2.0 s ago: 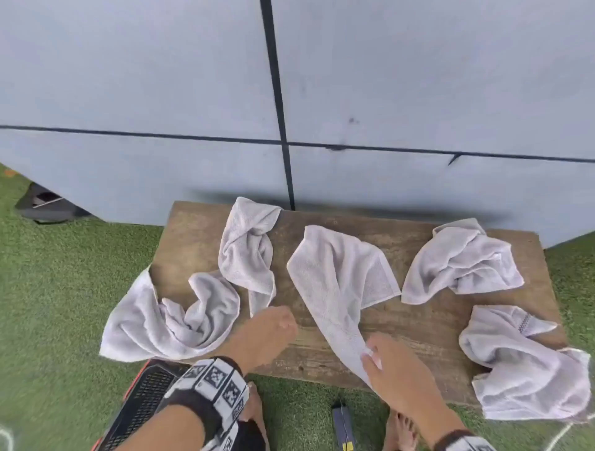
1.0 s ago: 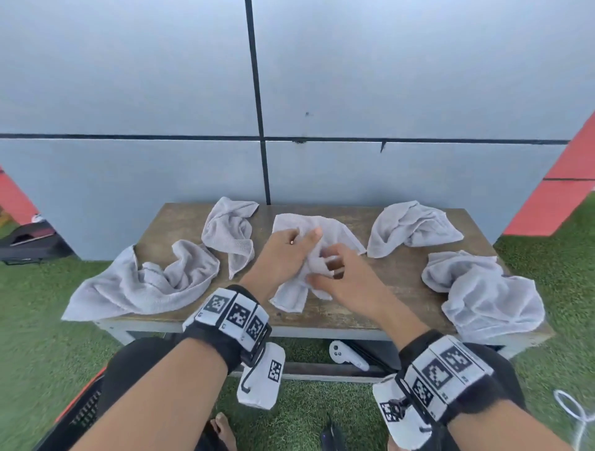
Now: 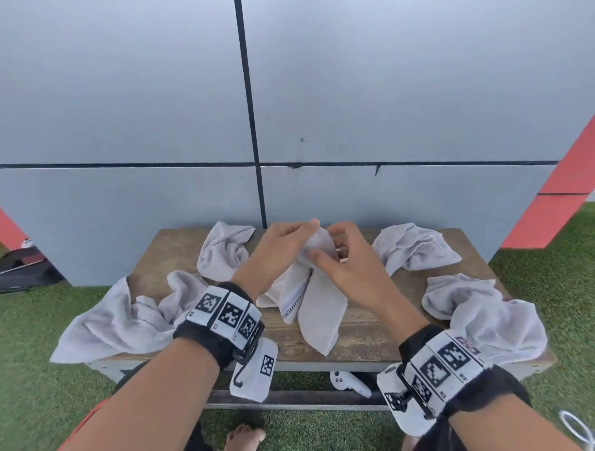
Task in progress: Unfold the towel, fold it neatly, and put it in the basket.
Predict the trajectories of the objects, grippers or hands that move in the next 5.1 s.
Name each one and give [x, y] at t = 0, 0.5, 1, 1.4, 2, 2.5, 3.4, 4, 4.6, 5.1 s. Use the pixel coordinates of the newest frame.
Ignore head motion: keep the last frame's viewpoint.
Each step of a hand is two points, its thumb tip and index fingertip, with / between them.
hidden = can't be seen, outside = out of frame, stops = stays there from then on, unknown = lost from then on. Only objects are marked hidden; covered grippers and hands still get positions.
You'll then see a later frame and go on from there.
light grey towel with checkered stripe: [311, 286] [335, 278] [310, 286] [314, 285] [310, 295] [314, 292] [316, 186] [316, 198] [313, 209] [313, 188]
left hand: [319, 219]/[317, 249] [319, 256]/[312, 243] [299, 267]/[281, 273] [270, 254]/[243, 266] [282, 292]/[272, 292] [298, 296]/[294, 294] [267, 143]/[263, 148] [254, 176]/[259, 179] [246, 194]/[255, 192] [260, 161]/[262, 156]
right hand: [311, 250]/[325, 234] [374, 235]/[372, 248] [350, 235]/[369, 257] [381, 237]/[379, 247] [342, 285]/[337, 289] [325, 291]/[329, 300] [365, 149]/[361, 151] [376, 177]/[373, 181] [376, 189]/[374, 191] [369, 154]/[366, 153]

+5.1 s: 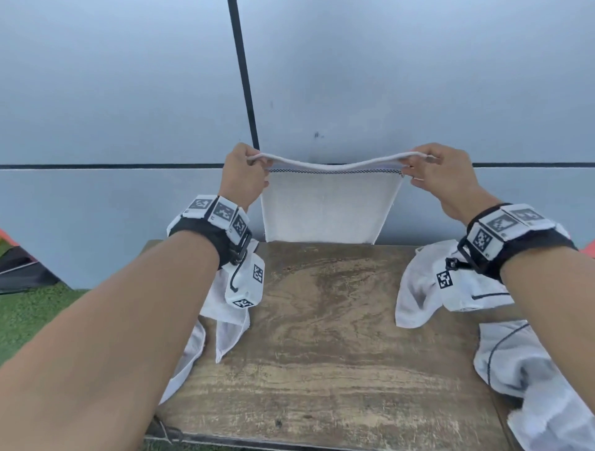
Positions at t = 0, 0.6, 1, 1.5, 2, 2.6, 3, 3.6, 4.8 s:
light grey towel with checkered stripe: [330, 206] [332, 227] [338, 266] [333, 364] [337, 379] [329, 314] [331, 324] [331, 343] [335, 352]
left hand: [259, 169]/[260, 164] [256, 201]/[259, 205] [246, 239]/[244, 244] [233, 348]/[233, 352] [244, 325]/[236, 332] [268, 240]/[267, 248] [281, 263]/[278, 265] [303, 309]/[306, 287] [342, 294]/[336, 295]
right hand: [411, 159]/[407, 159] [416, 201]/[412, 205] [445, 252]/[437, 256] [456, 374]/[447, 383] [433, 333]/[429, 344] [392, 243]/[397, 256] [367, 260]/[373, 268] [355, 305]/[360, 307] [361, 298]/[354, 299]

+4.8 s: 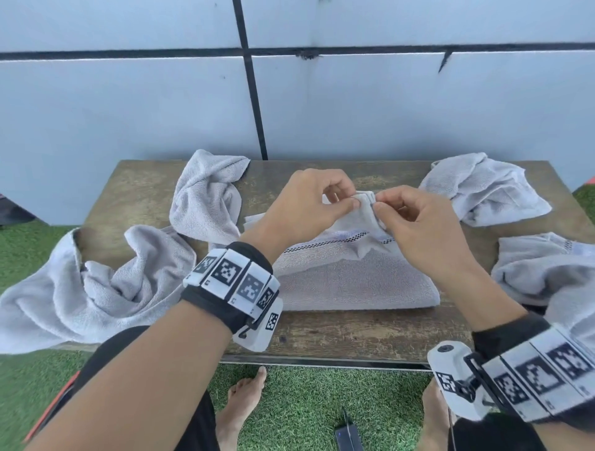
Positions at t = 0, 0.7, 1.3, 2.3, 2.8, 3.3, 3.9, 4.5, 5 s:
light grey towel with checkered stripe: [346, 265] [348, 265] [351, 265] [405, 283] [381, 249] [366, 246] [362, 229] [360, 144] [339, 323]
left hand: [355, 202]/[348, 203] [353, 206]/[348, 209] [360, 219]/[353, 219] [337, 248]/[309, 266] [267, 202]/[252, 213] [219, 174]/[218, 189] [213, 146]/[206, 150] [198, 60]/[182, 73] [245, 349]/[232, 358]
right hand: [379, 204]/[370, 205] [377, 212]/[369, 216] [381, 198]/[384, 209] [457, 142]/[457, 172] [569, 72]/[535, 109] [579, 79]/[543, 114] [574, 66]/[538, 87] outside/[584, 49] [450, 313]/[456, 327]

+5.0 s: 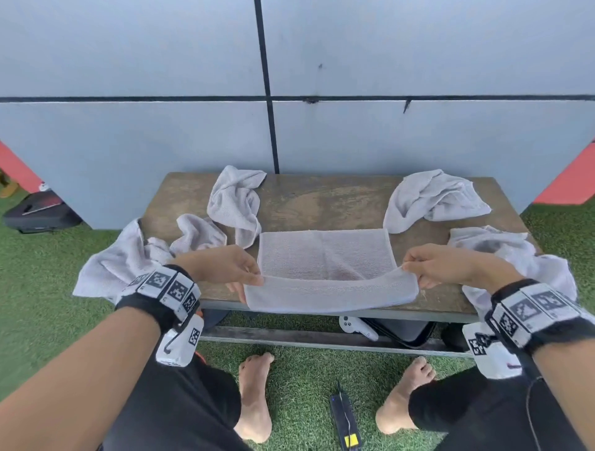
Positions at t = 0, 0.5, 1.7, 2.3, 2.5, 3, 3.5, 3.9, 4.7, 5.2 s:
light grey towel with checkered stripe: [327, 270] [328, 258] [327, 257] [325, 260] [326, 261] [328, 261] [326, 266] stops
left hand: [265, 282]/[256, 288] [262, 232]/[256, 241] [267, 224]/[262, 227] [263, 274]/[261, 261] [265, 269]/[252, 268] [263, 260]/[251, 270] [254, 280]/[250, 283] [256, 274]/[252, 278] [324, 260]/[321, 241] [313, 261]/[309, 238]
right hand: [402, 266]/[406, 276] [393, 220]/[395, 229] [385, 231]/[392, 235] [392, 278]/[395, 267] [390, 270]/[398, 277] [399, 267]/[405, 274] [395, 284]/[404, 284] [397, 290]/[403, 284] [329, 263]/[329, 241] [344, 264]/[351, 240]

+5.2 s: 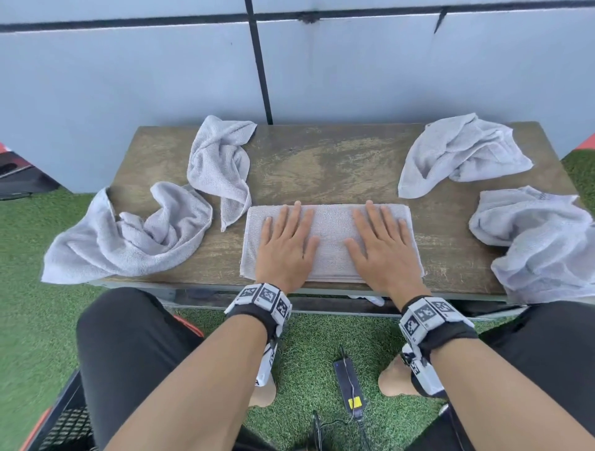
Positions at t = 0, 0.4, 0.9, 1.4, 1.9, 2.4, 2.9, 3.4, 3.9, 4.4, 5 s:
light grey towel with checkered stripe: [331, 242] [332, 242] [323, 244] [316, 235] [324, 244] [329, 235] [322, 227] [325, 245] [333, 243] [336, 241] [337, 239]
left hand: [315, 236]/[309, 207] [300, 236]/[290, 208] [290, 244]/[268, 218] [275, 253]/[267, 251] [280, 257]/[287, 248] [283, 251]/[304, 232] [283, 217]/[287, 227] [296, 224]/[297, 227] [301, 222]/[293, 231] [304, 214]/[295, 224] [307, 207]/[310, 202]
right hand: [351, 239]/[360, 208] [373, 237]/[385, 210] [361, 259]/[365, 261] [354, 266]/[350, 234] [346, 298]/[335, 236] [322, 302]/[320, 246] [352, 235]/[352, 253] [349, 240]/[353, 244] [358, 237]/[360, 243] [359, 232]/[361, 240] [365, 231]/[365, 238]

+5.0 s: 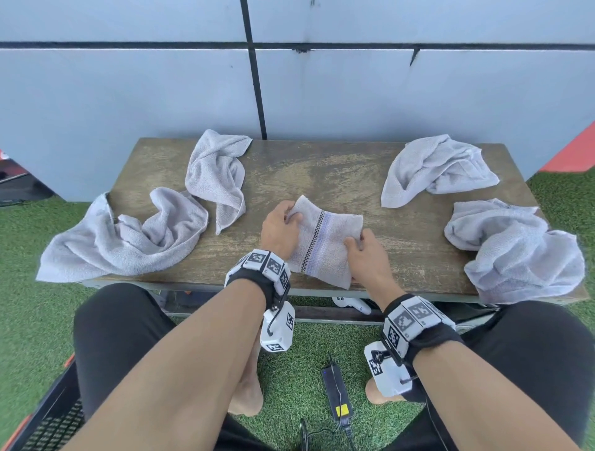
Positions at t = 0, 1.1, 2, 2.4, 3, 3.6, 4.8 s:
light grey towel with checkered stripe: [324, 243] [323, 241] [320, 242] [319, 249] [163, 228] outside [109, 432]
left hand: [297, 213]/[300, 209] [316, 240]/[318, 215] [298, 243]/[275, 228] [306, 254]/[296, 249] [127, 250]/[112, 240] outside [106, 449]/[104, 447]
right hand: [350, 236]/[350, 242] [329, 243]/[332, 218] [336, 262]/[348, 250] [338, 271]/[351, 268] [206, 235]/[202, 214] [22, 302]/[1, 296] [129, 419]/[124, 409]

